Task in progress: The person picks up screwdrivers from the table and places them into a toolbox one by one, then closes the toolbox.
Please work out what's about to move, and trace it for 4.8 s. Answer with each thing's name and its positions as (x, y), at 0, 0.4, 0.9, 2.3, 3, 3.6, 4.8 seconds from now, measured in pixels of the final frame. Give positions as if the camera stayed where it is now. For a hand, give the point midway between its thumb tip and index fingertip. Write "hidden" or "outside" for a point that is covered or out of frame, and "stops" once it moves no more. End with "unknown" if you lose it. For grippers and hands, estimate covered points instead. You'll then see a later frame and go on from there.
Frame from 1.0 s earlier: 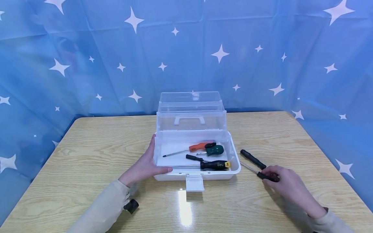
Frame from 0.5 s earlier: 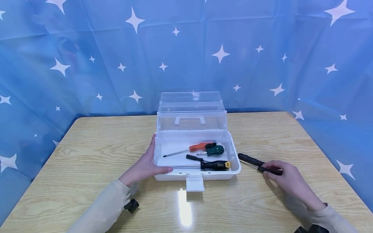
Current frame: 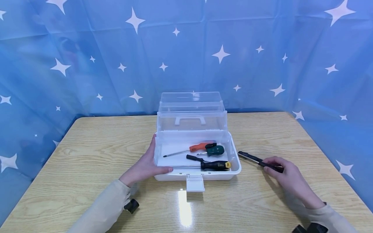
slim black-handled screwdriver: (263, 164) (263, 162) (263, 159) (260, 147) (255, 147) (245, 149) (235, 150)
right hand: (268, 165) (268, 162) (269, 159) (266, 148) (261, 148) (251, 149) (243, 150)

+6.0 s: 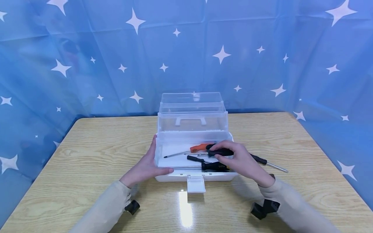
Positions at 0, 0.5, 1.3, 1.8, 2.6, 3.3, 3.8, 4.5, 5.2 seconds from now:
slim black-handled screwdriver: (211, 153) (211, 161) stops
right hand: (219, 154) (227, 151) (245, 150) (251, 149) (259, 152) (259, 154) (255, 156) (255, 156) (253, 154)

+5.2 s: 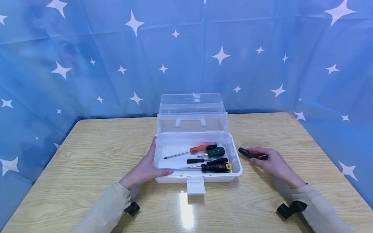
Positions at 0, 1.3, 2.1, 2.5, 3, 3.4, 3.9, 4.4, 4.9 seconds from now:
black screwdriver with thick tapered handle: (254, 156) (252, 149) (245, 148) (239, 148) (234, 147) (226, 147) (215, 150) (202, 150) (190, 151)
right hand: (253, 155) (252, 147) (243, 146) (239, 147) (234, 147) (225, 147) (214, 149) (201, 151) (189, 152)

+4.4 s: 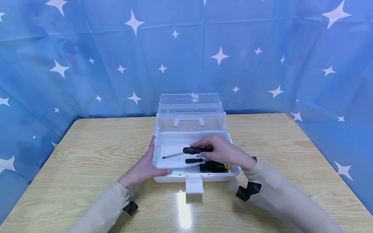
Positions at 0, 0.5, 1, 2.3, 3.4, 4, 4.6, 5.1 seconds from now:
black screwdriver with thick tapered handle: (201, 150) (189, 151) (182, 156) (187, 170) stops
left hand: (168, 151) (168, 151) (167, 152) (157, 135) (159, 121) (166, 122) (164, 117) (162, 115)
right hand: (200, 151) (188, 152) (183, 158) (226, 142) (232, 119) (226, 119) (226, 114) (229, 112)

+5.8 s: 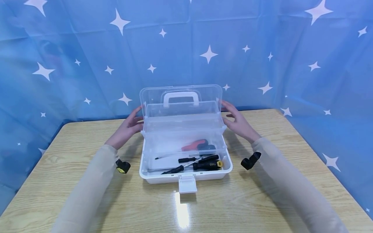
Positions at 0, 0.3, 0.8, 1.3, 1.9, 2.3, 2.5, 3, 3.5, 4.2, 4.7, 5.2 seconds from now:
white plastic toolbox with clear lid: (184, 137) (184, 137) (184, 138) (185, 144) (185, 148) (186, 148) (184, 143) (186, 136) (186, 129) (187, 128) (187, 128) (189, 126)
left hand: (149, 114) (146, 115) (141, 117) (139, 124) (147, 139) (147, 139) (149, 141) (152, 140) (155, 135) (161, 123) (163, 122) (166, 120)
right hand: (224, 109) (227, 111) (233, 115) (237, 118) (231, 128) (230, 131) (228, 133) (226, 130) (224, 128) (230, 137) (206, 153) (200, 151)

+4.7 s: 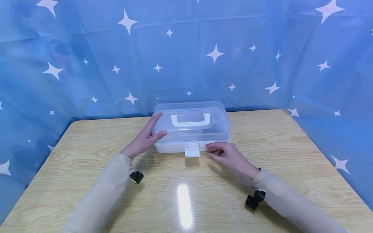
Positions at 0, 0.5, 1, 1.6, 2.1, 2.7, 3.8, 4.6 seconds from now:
left hand: (168, 121) (171, 120) (172, 119) (172, 117) (172, 117) (172, 114) stops
right hand: (211, 153) (205, 151) (205, 146) (205, 141) (204, 142) (205, 143) (203, 143) (201, 143)

